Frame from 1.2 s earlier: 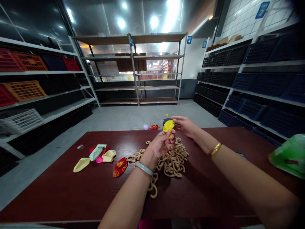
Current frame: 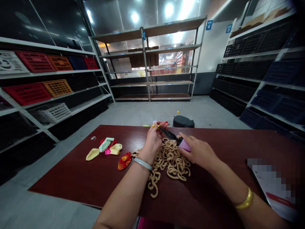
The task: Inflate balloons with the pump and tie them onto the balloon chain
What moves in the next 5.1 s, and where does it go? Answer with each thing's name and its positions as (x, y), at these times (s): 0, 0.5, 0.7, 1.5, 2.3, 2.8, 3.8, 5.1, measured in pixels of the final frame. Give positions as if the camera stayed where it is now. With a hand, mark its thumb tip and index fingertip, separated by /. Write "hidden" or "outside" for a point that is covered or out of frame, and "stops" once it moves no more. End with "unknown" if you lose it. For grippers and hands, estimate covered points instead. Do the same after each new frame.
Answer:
yellow balloon with cartoon print: (154, 125) (158, 128) (160, 129) (154, 130) (146, 126) (142, 123) (153, 130) (151, 131)
left hand: (157, 121)/(160, 122) (165, 124)/(167, 123) (168, 125)/(171, 125) (163, 122)/(166, 122) (151, 120)/(156, 116) (149, 118)/(153, 112) (165, 122)/(160, 116) (171, 128)/(157, 115)

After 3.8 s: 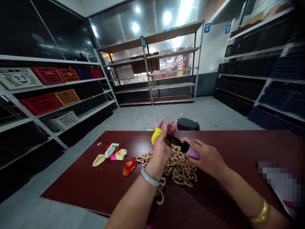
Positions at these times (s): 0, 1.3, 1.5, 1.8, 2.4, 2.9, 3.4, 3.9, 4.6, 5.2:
yellow balloon with cartoon print: (156, 135) (155, 136) (157, 137) (158, 137) (158, 139) (128, 132) (144, 129) (126, 129) (142, 131) (124, 129)
pink and black hand pump: (191, 151) (190, 152) (191, 152) (192, 151) (191, 152) (185, 149) (187, 150) (187, 150) (184, 151) (200, 145)
left hand: (167, 127)/(163, 120) (174, 133)/(160, 119) (177, 134)/(162, 120) (175, 133)/(163, 120) (170, 129)/(168, 122) (141, 121)/(142, 120) (158, 126)/(160, 135) (142, 123)/(142, 134) (160, 127)/(162, 139) (141, 123)/(141, 132)
right hand: (189, 154)/(184, 138) (188, 155)/(183, 139) (189, 155)/(183, 139) (189, 153)/(184, 138) (187, 155)/(183, 139) (190, 155)/(184, 139) (191, 155)/(183, 139) (191, 156)/(184, 139) (183, 156)/(184, 144) (188, 145)/(189, 137)

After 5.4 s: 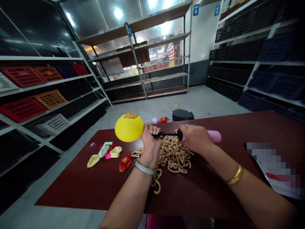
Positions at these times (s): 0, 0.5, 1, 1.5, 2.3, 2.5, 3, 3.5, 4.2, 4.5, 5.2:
yellow balloon with cartoon print: (129, 127) (141, 128) (110, 128) (134, 128) (137, 131) (136, 129) (108, 128) (131, 127) (133, 128) (115, 125) (133, 126)
pink and black hand pump: (194, 135) (189, 140) (192, 137) (187, 143) (192, 143) (190, 142) (197, 137) (189, 142) (190, 142) (191, 139) (189, 141)
left hand: (148, 121)/(150, 130) (157, 123)/(163, 131) (127, 118)/(133, 129) (153, 122)/(158, 135) (154, 123)/(161, 135) (155, 123)/(161, 135) (132, 119)/(135, 130) (153, 120)/(157, 133) (159, 122)/(164, 135) (139, 119)/(142, 129) (157, 122)/(162, 135)
right hand: (180, 139)/(183, 132) (176, 142)/(179, 135) (179, 139)/(182, 132) (173, 145)/(178, 138) (178, 143)/(180, 136) (175, 144)/(179, 137) (180, 140)/(183, 133) (175, 143)/(179, 136) (176, 143)/(179, 137) (178, 141)/(180, 134) (175, 143)/(178, 135)

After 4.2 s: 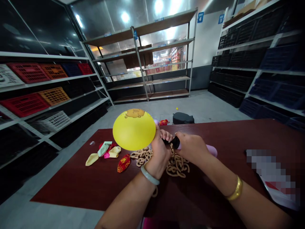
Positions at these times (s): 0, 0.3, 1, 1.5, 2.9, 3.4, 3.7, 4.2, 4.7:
yellow balloon with cartoon print: (134, 129) (116, 125) (134, 127) (108, 131) (123, 126) (111, 128) (133, 128) (100, 126) (129, 128)
pink and black hand pump: (190, 146) (191, 143) (189, 145) (197, 143) (189, 145) (197, 143) (191, 147) (195, 142) (190, 147)
left hand: (159, 124)/(164, 138) (140, 120)/(142, 131) (158, 124)/(162, 137) (131, 120)/(138, 132) (149, 122)/(153, 135) (140, 121)/(144, 132) (159, 125)/(164, 139) (130, 118)/(134, 130) (158, 125)/(162, 139)
right hand: (176, 146)/(179, 140) (177, 145)/(180, 138) (175, 147)/(178, 139) (182, 143)/(184, 137) (175, 147)/(178, 138) (181, 143)/(185, 137) (176, 147)/(178, 138) (182, 142)/(185, 137) (175, 147)/(177, 138)

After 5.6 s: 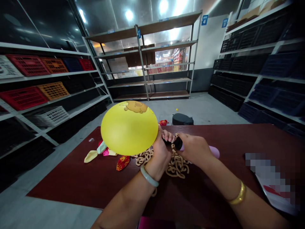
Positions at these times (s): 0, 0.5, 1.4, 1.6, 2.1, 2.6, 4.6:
yellow balloon with cartoon print: (129, 128) (105, 126) (112, 125) (100, 126) (128, 127) (121, 123) (158, 112)
pink and black hand pump: (192, 148) (195, 144) (195, 145) (198, 143) (190, 148) (192, 143) (225, 150)
left hand: (159, 125)/(164, 139) (132, 118)/(137, 129) (137, 120)/(141, 130) (134, 118)/(136, 128) (157, 124)/(162, 137) (147, 120)/(152, 125) (172, 129)/(172, 126)
right hand: (176, 147)/(179, 138) (182, 144)/(184, 140) (180, 146)/(182, 140) (183, 143)/(187, 138) (173, 149)/(175, 138) (179, 141)/(179, 131) (180, 133)/(180, 134)

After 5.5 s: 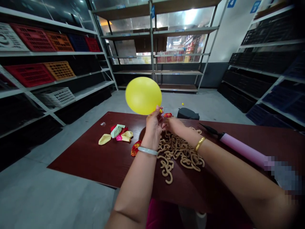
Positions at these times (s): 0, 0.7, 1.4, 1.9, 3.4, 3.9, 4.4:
yellow balloon with cartoon print: (143, 96) (163, 99) (177, 94) (175, 92) (179, 96) (187, 96) (221, 101)
tan curved balloon chain link: hidden hidden (173, 118) (178, 118) (172, 117) (173, 119) (191, 129)
left hand: (159, 106)/(160, 108) (157, 106)/(159, 111) (175, 113)/(175, 116) (179, 118)/(180, 122) (180, 117)/(177, 120) (186, 120)/(182, 118) (197, 131)/(195, 126)

